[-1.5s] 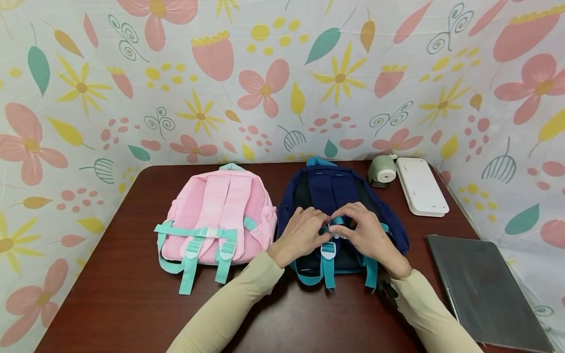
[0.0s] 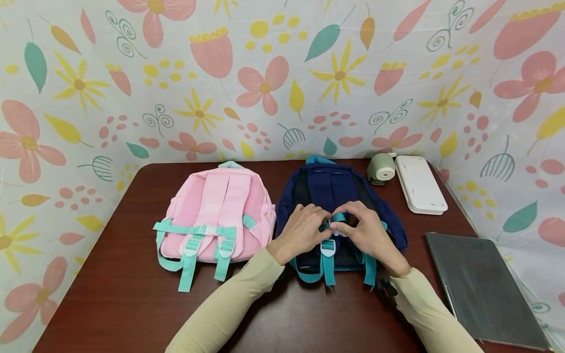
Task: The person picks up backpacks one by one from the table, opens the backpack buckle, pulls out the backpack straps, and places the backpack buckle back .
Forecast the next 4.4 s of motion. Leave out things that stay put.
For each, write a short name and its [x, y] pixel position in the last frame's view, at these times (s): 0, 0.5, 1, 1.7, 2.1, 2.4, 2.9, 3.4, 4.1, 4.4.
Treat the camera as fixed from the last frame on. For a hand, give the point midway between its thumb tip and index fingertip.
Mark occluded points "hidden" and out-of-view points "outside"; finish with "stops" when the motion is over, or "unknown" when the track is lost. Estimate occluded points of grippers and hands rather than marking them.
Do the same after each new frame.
teal chest strap of navy backpack: [338, 217] [337, 215] [339, 215] [342, 214] [338, 213] [337, 214] [339, 214] [343, 213] [346, 211] [350, 207]
right hand: [341, 221] [343, 217] [342, 220] [345, 217] [344, 215] [339, 222] [340, 221] [347, 215] [354, 208] [347, 224]

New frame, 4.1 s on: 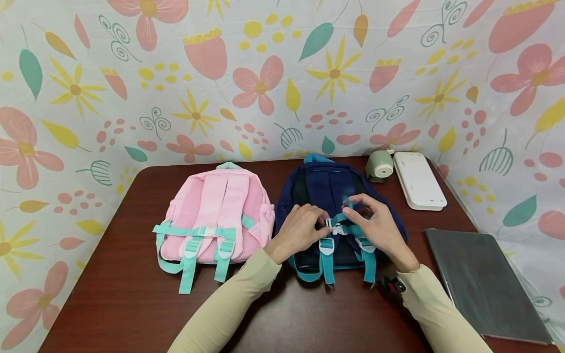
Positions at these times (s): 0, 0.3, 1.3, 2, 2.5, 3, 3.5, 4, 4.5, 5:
white plastic buckle clip: [332, 224] [333, 221] [333, 217] [330, 209] [326, 206] [324, 205] [319, 202] [317, 201] [314, 199] [305, 208]
teal chest strap of navy backpack: [344, 209] [349, 205] [344, 200] [328, 193] [331, 192] [331, 196] [326, 199] [323, 198] [319, 213] [318, 217]
left hand: [338, 226] [338, 223] [339, 220] [334, 211] [332, 208] [330, 207] [326, 206] [325, 204] [319, 204] [311, 207]
right hand: [352, 206] [346, 223] [342, 225] [338, 217] [336, 212] [335, 216] [331, 213] [327, 214] [326, 216] [325, 219]

